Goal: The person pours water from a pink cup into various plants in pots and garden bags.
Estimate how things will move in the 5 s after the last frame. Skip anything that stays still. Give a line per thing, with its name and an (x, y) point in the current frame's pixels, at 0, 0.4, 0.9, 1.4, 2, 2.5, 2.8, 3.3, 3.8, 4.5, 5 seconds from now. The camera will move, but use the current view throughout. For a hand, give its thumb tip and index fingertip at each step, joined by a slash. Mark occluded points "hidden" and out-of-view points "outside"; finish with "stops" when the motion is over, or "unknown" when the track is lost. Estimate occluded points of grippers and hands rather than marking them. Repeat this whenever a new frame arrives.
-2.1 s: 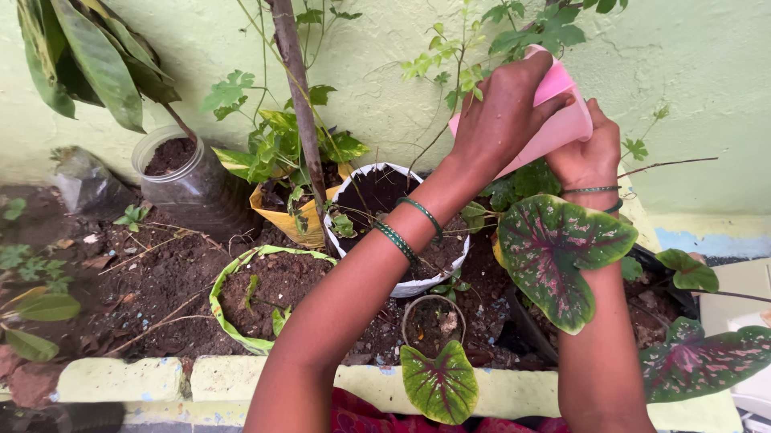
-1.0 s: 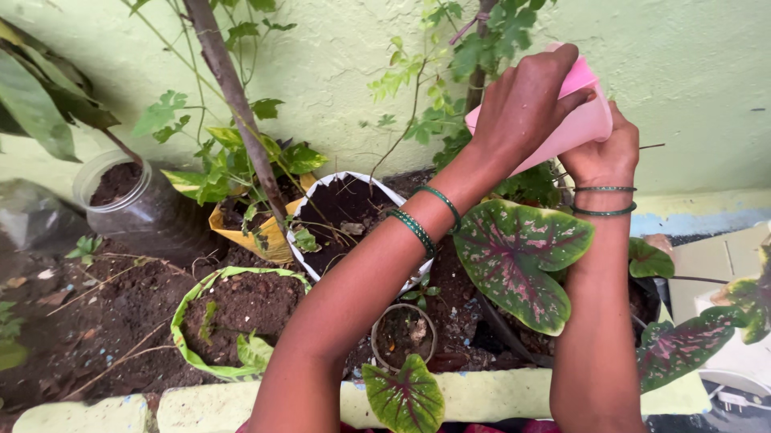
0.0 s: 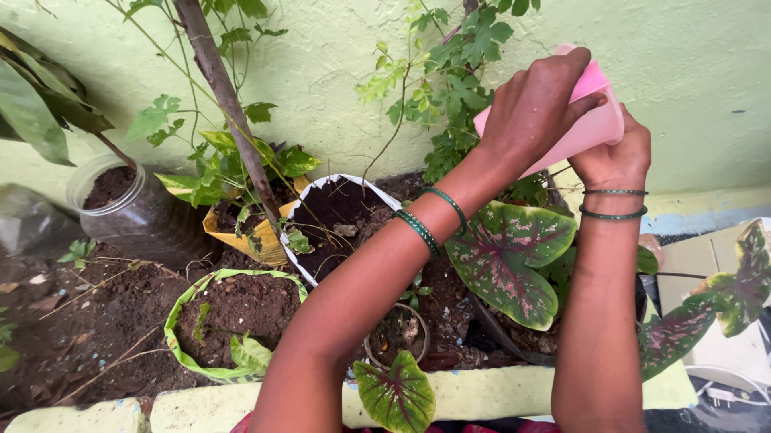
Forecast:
pink plastic cup: (564, 119) (581, 124) (591, 130) (592, 152) (586, 170) (569, 176) (554, 185) (542, 188) (550, 187) (583, 186) (595, 183)
left hand: (599, 97)/(574, 75) (618, 101)/(595, 77) (629, 105)/(606, 83) (633, 122)/(603, 100) (627, 138)/(597, 117) (613, 144)/(581, 120) (592, 156)/(562, 132) (574, 158)/(543, 137) (585, 157)/(556, 133) (624, 161)/(601, 128) (647, 162)/(615, 128)
right hand: (617, 100)/(602, 87) (630, 102)/(617, 87) (638, 112)/(621, 90) (635, 125)/(622, 107) (637, 137)/(621, 116) (620, 143)/(611, 126) (604, 150)/(589, 132) (594, 151)/(578, 136) (612, 150)/(584, 134) (653, 152)/(614, 139) (669, 156)/(632, 142)

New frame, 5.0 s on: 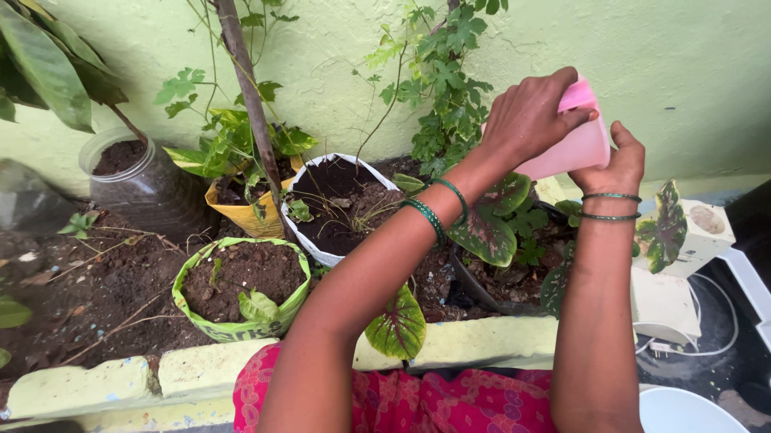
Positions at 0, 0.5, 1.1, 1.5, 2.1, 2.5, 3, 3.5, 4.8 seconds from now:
pink plastic cup: (555, 136) (552, 138) (534, 130) (527, 125) (525, 125) (506, 125) (480, 128) (463, 130) (447, 136)
left hand: (594, 115)/(570, 90) (606, 114)/(567, 106) (587, 106)/(544, 103) (579, 102)/(540, 95) (577, 100)/(536, 97) (553, 101)/(514, 94) (522, 102)/(487, 96) (503, 104)/(467, 95) (484, 108)/(450, 95)
right hand: (616, 123)/(587, 112) (613, 128)/(578, 118) (581, 126)/(571, 111) (577, 120)/(565, 105) (585, 116)/(559, 104) (569, 114)/(538, 103) (547, 113)/(519, 107) (529, 111)/(503, 108) (510, 110)/(481, 108)

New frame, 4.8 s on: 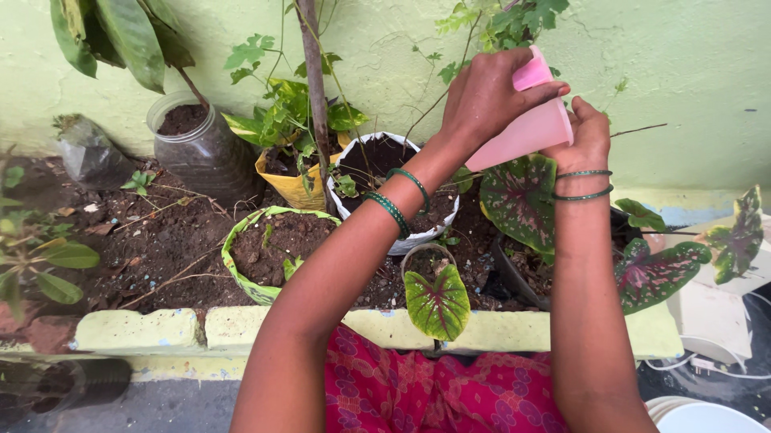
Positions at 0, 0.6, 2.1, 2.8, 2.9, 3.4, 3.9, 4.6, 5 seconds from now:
pink plastic cup: (518, 119) (553, 119) (624, 136) (640, 167) (647, 174) (681, 189) (711, 203) (719, 205) (721, 208)
left hand: (565, 91)/(527, 76) (611, 93)/(566, 79) (702, 109)/(648, 91) (726, 149)/(672, 123) (731, 154)/(674, 131) outside/(720, 142) outside/(748, 161) outside/(753, 166) outside/(747, 168)
right hand: (577, 99)/(545, 95) (610, 105)/(579, 91) (668, 125)/(662, 111) (682, 152)/(675, 133) (688, 156)/(681, 138) (728, 171)/(714, 150) (754, 185)/(741, 162) (758, 186)/(748, 165) (754, 188)/(744, 169)

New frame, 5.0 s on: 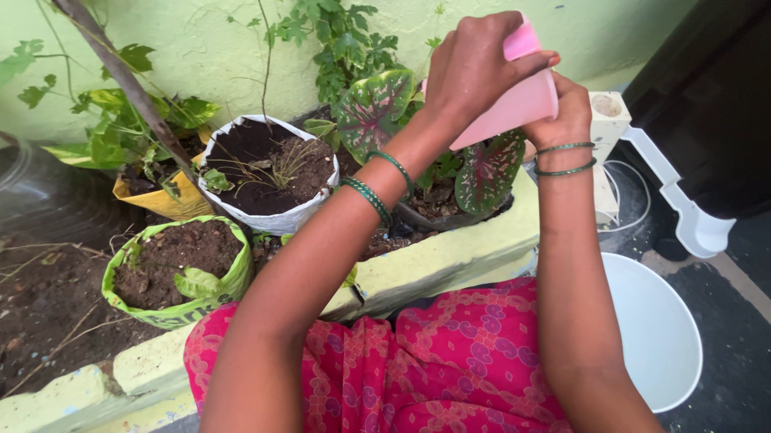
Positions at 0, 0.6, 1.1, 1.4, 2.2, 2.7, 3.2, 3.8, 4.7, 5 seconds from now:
pink plastic cup: (501, 90) (480, 94) (453, 102) (439, 105) (423, 110) (457, 110) (491, 107) (499, 108) (445, 115) (431, 120)
left hand: (555, 59)/(507, 50) (532, 60)/(485, 48) (501, 65)/(459, 47) (484, 67)/(443, 54) (464, 71)/(421, 65) (504, 72)/(463, 43) (538, 72)/(504, 49) (549, 72)/(513, 50) (484, 80)/(448, 52) (469, 86)/(435, 57)
right hand: (545, 72)/(533, 58) (526, 72)/(510, 60) (502, 74)/(485, 64) (486, 76)/(470, 67) (471, 86)/(456, 76) (501, 86)/(484, 73) (532, 82)/(534, 62) (537, 78)/(529, 64) (486, 91)/(471, 83) (475, 93)/(466, 86)

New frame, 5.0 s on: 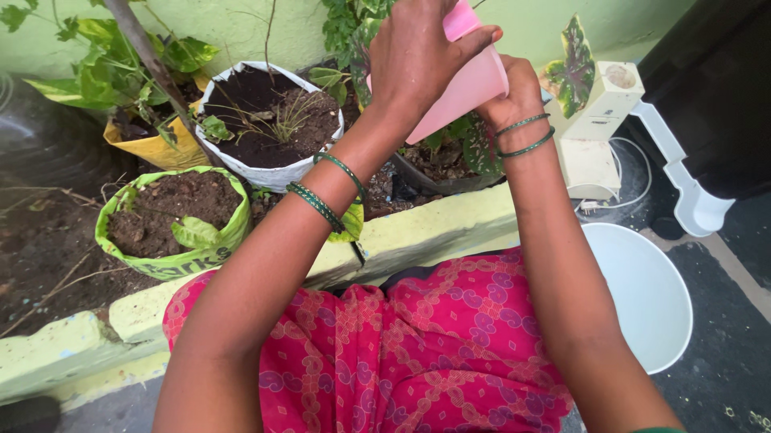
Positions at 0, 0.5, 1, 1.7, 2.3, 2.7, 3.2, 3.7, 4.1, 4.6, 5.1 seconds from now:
pink plastic cup: (449, 75) (436, 80) (437, 85) (424, 83) (384, 84) (328, 88) (236, 112) (191, 118) (159, 99) (138, 85) (160, 71)
left hand: (494, 37)/(459, 5) (478, 42)/(440, 14) (481, 47)/(442, 20) (469, 38)/(433, 17) (423, 36)/(384, 16) (359, 36)/(317, 35) (256, 54)/(214, 56) (199, 58)/(153, 57) (160, 33)/(123, 45) (137, 14)/(89, 20) (157, 0)/(124, 24)
right hand: (490, 56)/(482, 49) (478, 64)/(467, 55) (478, 57)/(479, 39) (467, 51)/(447, 37) (436, 43)/(413, 28) (382, 38)/(359, 26) (293, 52)/(277, 38) (266, 58)/(248, 52) (237, 40)/(217, 38) (221, 27)/(200, 30) (227, 18)/(206, 13)

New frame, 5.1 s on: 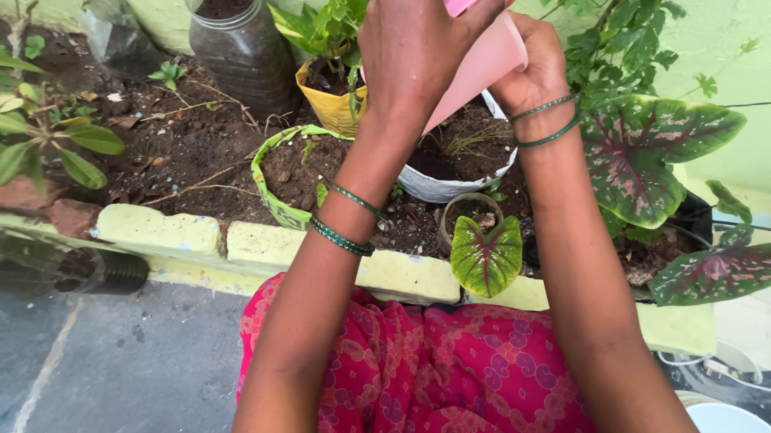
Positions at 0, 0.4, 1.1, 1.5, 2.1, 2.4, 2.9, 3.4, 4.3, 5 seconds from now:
pink plastic cup: (453, 58) (473, 52) (503, 53) (531, 60) (512, 56) (463, 53) (423, 54) (465, 47) (580, 47) hidden
left hand: outside/(448, 3) outside (577, 16)/outside (605, 25)/outside (584, 20)/outside (528, 14)/outside (479, 8)/outside (522, 1)/outside (650, 8)/(604, 2) unknown
right hand: (502, 18)/(486, 7) (520, 15)/(510, 7) (563, 20)/(539, 8) (592, 32)/(570, 15) (570, 24)/(548, 10) (519, 14)/(494, 0) (483, 11)/(464, 6) (523, 8)/outside (646, 12)/(631, 2) (561, 10)/(550, 1)

